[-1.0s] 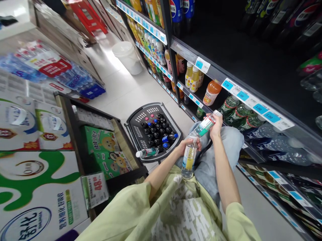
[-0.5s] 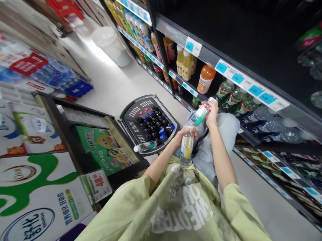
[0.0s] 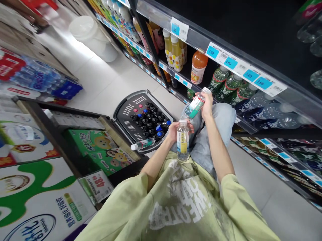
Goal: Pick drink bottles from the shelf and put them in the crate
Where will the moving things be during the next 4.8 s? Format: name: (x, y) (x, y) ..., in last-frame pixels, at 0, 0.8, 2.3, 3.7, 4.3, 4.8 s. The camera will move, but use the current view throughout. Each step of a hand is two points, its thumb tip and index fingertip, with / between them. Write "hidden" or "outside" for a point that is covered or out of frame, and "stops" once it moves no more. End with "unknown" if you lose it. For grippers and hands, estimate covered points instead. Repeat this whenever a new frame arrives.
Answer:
clear bottle with yellow label: (183, 140) (180, 141) (134, 139) (136, 140) (135, 141) (136, 138)
left hand: (181, 123)/(188, 123) (180, 128)/(179, 122) (131, 136)/(127, 136) (134, 139)/(133, 139) (136, 142)/(134, 137) (136, 140)/(132, 134)

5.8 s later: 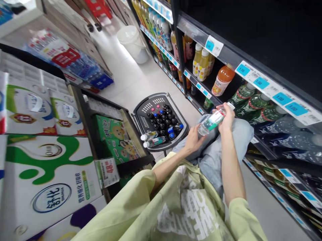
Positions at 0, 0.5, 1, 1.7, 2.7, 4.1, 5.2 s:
clear bottle with green label: (214, 120) (211, 120) (207, 118) (206, 120) (210, 128) (178, 135) (161, 142)
left hand: (206, 135)/(202, 124) (203, 133)/(199, 123) (199, 131)/(195, 121) (200, 132)/(194, 123) (209, 147)/(202, 141) (185, 139)/(183, 136) (152, 152)/(157, 153)
right hand: (223, 101)/(222, 107) (221, 102)/(220, 106) (220, 104)/(219, 107) (215, 105)/(216, 107) (219, 105)/(219, 109) (180, 138)/(176, 136) (193, 122)/(190, 120)

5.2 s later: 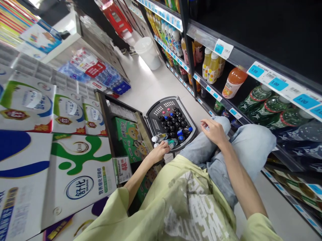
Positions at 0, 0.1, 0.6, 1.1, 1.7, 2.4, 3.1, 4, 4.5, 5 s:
left hand: (161, 152)/(167, 154) (162, 151)/(168, 152) (166, 148)/(169, 146) (168, 148)/(170, 145) (200, 154)/(203, 154) (215, 157)/(219, 159) (215, 155)/(214, 156) stops
right hand: (202, 125)/(199, 123) (202, 126)/(198, 124) (201, 127)/(197, 126) (200, 129)/(198, 127) (201, 130)/(199, 128) (200, 128)/(198, 126) (311, 126)/(316, 124) outside outside outside

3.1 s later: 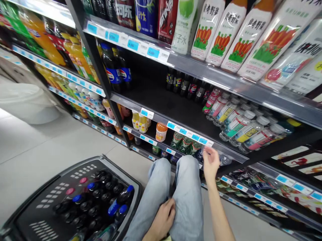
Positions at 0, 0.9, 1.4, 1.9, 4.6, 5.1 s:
clear bottle with green label: (235, 127) (235, 127) (230, 121) (233, 127) (174, 179) (175, 179)
left hand: (174, 209)/(173, 212) (174, 208)/(172, 212) (175, 208)/(171, 212) (175, 207)/(172, 211) (166, 193)/(172, 190) (164, 191)/(172, 191)
right hand: (205, 151)/(207, 149) (221, 137)/(232, 133) (218, 128)/(231, 124) (219, 124)/(228, 127) unknown

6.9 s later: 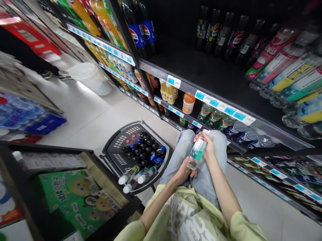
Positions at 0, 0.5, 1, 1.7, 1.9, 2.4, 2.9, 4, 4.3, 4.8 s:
left hand: (188, 156)/(197, 167) (187, 155)/(196, 165) (187, 155)/(195, 164) (187, 155)/(195, 163) (187, 155)/(196, 164) (187, 154)/(196, 164) (187, 156)/(197, 163) (192, 158)/(195, 158) stops

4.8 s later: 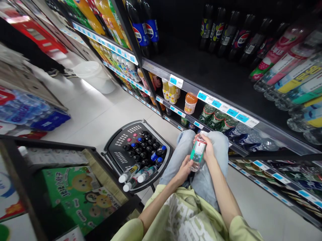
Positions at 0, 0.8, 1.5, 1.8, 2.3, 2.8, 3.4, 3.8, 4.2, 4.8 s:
clear bottle with green label: (198, 151) (198, 151) (198, 151) (198, 151) (197, 152) (197, 152) (198, 154) (196, 155) (191, 167) (175, 165)
left hand: (192, 160)/(195, 160) (191, 159)/(197, 162) (191, 158)/(197, 162) (191, 158)/(194, 165) (200, 170)/(197, 161) (187, 160)/(197, 169) (186, 155)/(194, 166) (189, 160)/(195, 171) (183, 159)/(184, 158) (167, 159)/(162, 162)
right hand: (200, 134)/(198, 136) (201, 133)/(199, 136) (200, 133)/(199, 135) (200, 133)/(199, 135) (200, 134)/(198, 136) (203, 134)/(200, 135) (202, 139)/(203, 136) (191, 162)/(190, 149) (184, 175)/(182, 165) (183, 172)/(181, 160)

